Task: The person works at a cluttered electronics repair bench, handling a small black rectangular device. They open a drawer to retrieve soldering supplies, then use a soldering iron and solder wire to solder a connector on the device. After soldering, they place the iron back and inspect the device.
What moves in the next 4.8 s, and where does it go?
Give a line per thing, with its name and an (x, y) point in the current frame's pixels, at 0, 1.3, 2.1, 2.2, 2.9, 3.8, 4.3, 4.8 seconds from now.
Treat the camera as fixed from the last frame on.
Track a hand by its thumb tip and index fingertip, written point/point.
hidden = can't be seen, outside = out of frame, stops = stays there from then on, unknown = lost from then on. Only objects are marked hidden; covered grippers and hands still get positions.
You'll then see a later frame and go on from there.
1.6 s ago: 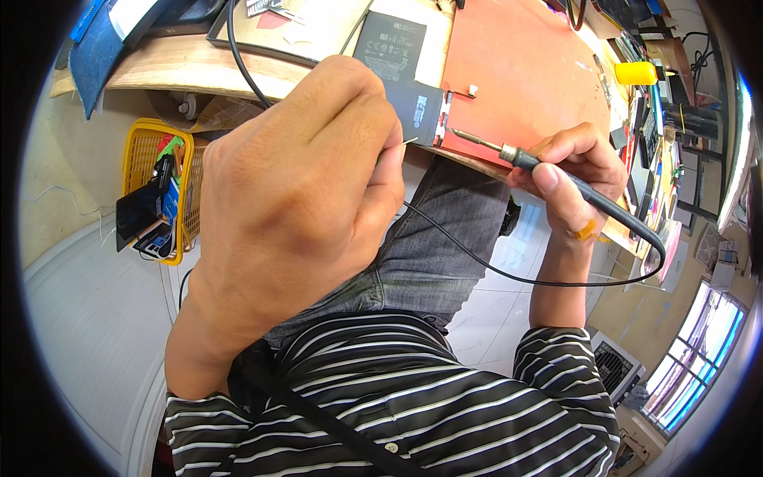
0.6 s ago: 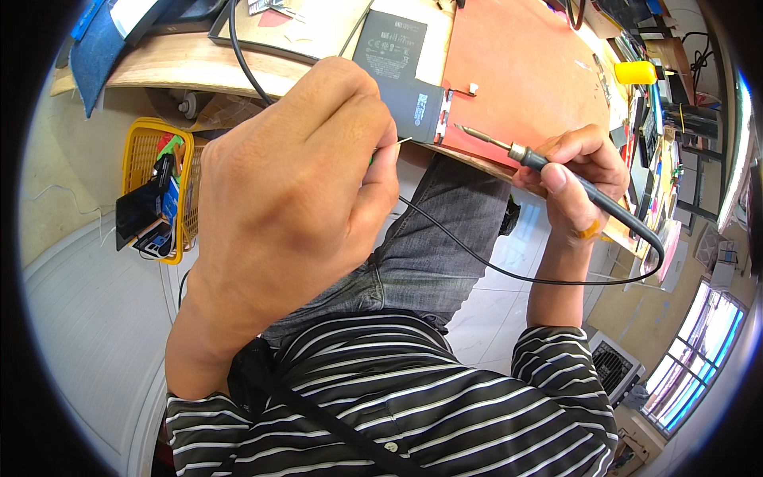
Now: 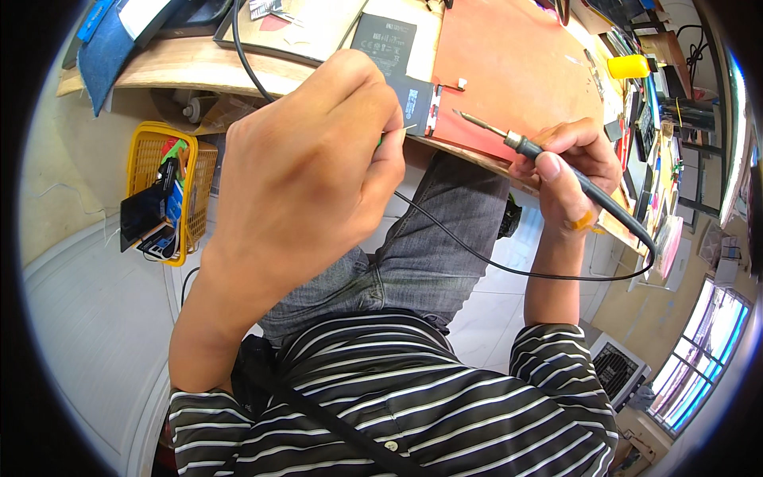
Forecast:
corded soldering iron: (563, 166) (547, 171) (546, 171) (546, 171) (548, 164) (554, 139) (572, 163) (613, 172)
green needle-tipped flux syringe: (380, 141) (424, 128) (422, 133) (422, 132) (420, 123) (206, 222) hidden hidden
left hand: (374, 133)/(373, 130) (397, 128)/(393, 124) (400, 132)/(394, 128) (400, 133)/(394, 128) (397, 122)/(387, 117) (211, 141)/(212, 114) unknown
right hand: (536, 156)/(550, 147) (516, 159)/(529, 149) (512, 162)/(525, 152) (513, 162)/(526, 151) (516, 154)/(528, 144) (560, 123)/(560, 125) (581, 145)/(573, 147) (617, 68)/(604, 93)

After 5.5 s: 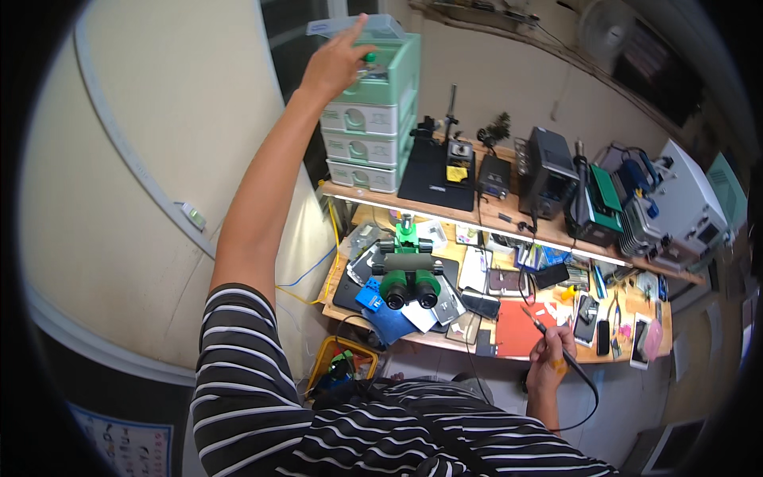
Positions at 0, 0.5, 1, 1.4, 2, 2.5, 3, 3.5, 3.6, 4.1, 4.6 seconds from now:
corded soldering iron: (557, 345) (583, 209) (474, 96) (465, 129) (481, 144) (465, 137) hidden hidden hidden hidden hidden
translucent lid of green drawer unit: (355, 26) (358, 59) (358, 59) (358, 59) (358, 59) (358, 59) (358, 59) hidden hidden hidden hidden
left hand: (353, 62)/(368, 47) (416, 117)/(416, 114) (505, 278)/(470, 241) (510, 305)/(508, 303) (534, 142)/(542, 160) (493, 52)/(492, 59) (571, 105)/(553, 114) (535, 318)/(533, 313) (518, 349)/(517, 346) (481, 361)/(489, 347) (485, 357)/(490, 317)
right hand: (551, 330)/(549, 334) (562, 192)/(560, 184) (470, 91)/(478, 97) (464, 125)/(468, 128) (489, 149)/(491, 144) (567, 309)/(563, 312) (579, 310)/(579, 313) (561, 354)/(558, 355) (545, 369)/(543, 371) (486, 400)/(486, 403) (505, 358)/(506, 353)

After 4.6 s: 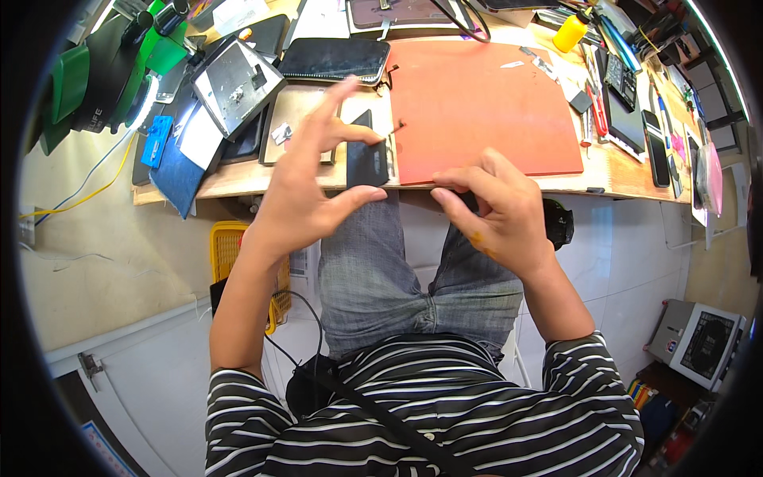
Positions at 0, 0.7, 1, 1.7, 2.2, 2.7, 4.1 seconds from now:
black L-shaped phone battery: (366, 157) (316, 161) (320, 152) (327, 151) (389, 169) (548, 175) (533, 202)
left hand: (380, 197)/(343, 78) (255, 186)/(284, 98) (250, 182)/(283, 89) (265, 174)/(294, 88) (381, 219)/(341, 70) (546, 228)/(522, 83) (477, 181)/(475, 177)
right hand: (444, 193)/(443, 179) (412, 171)/(431, 167) (426, 126)/(440, 120) (427, 145)/(438, 144) (575, 218)/(576, 220) (575, 227)/(572, 228) (537, 214)/(530, 211)

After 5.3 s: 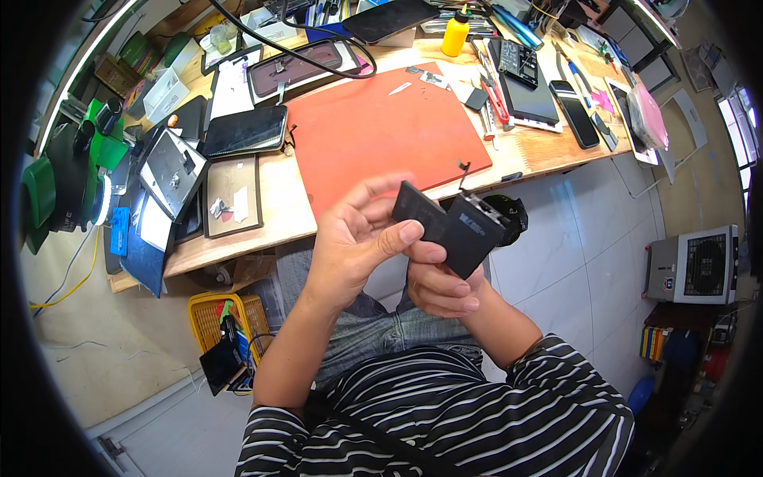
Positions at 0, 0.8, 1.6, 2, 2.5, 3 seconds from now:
black L-shaped phone battery: (448, 229) (387, 217) (411, 222) (438, 197) stops
left hand: (417, 228)/(412, 190) (353, 204)/(349, 198) (371, 201)/(387, 177) (358, 194)/(378, 191) (382, 218)/(392, 218) (383, 215)/(392, 216)
right hand: (460, 231)/(428, 255) (468, 174)/(449, 178) (426, 203)/(382, 251) (450, 195)/(445, 196) (459, 202)/(460, 201) (456, 199)/(456, 199)

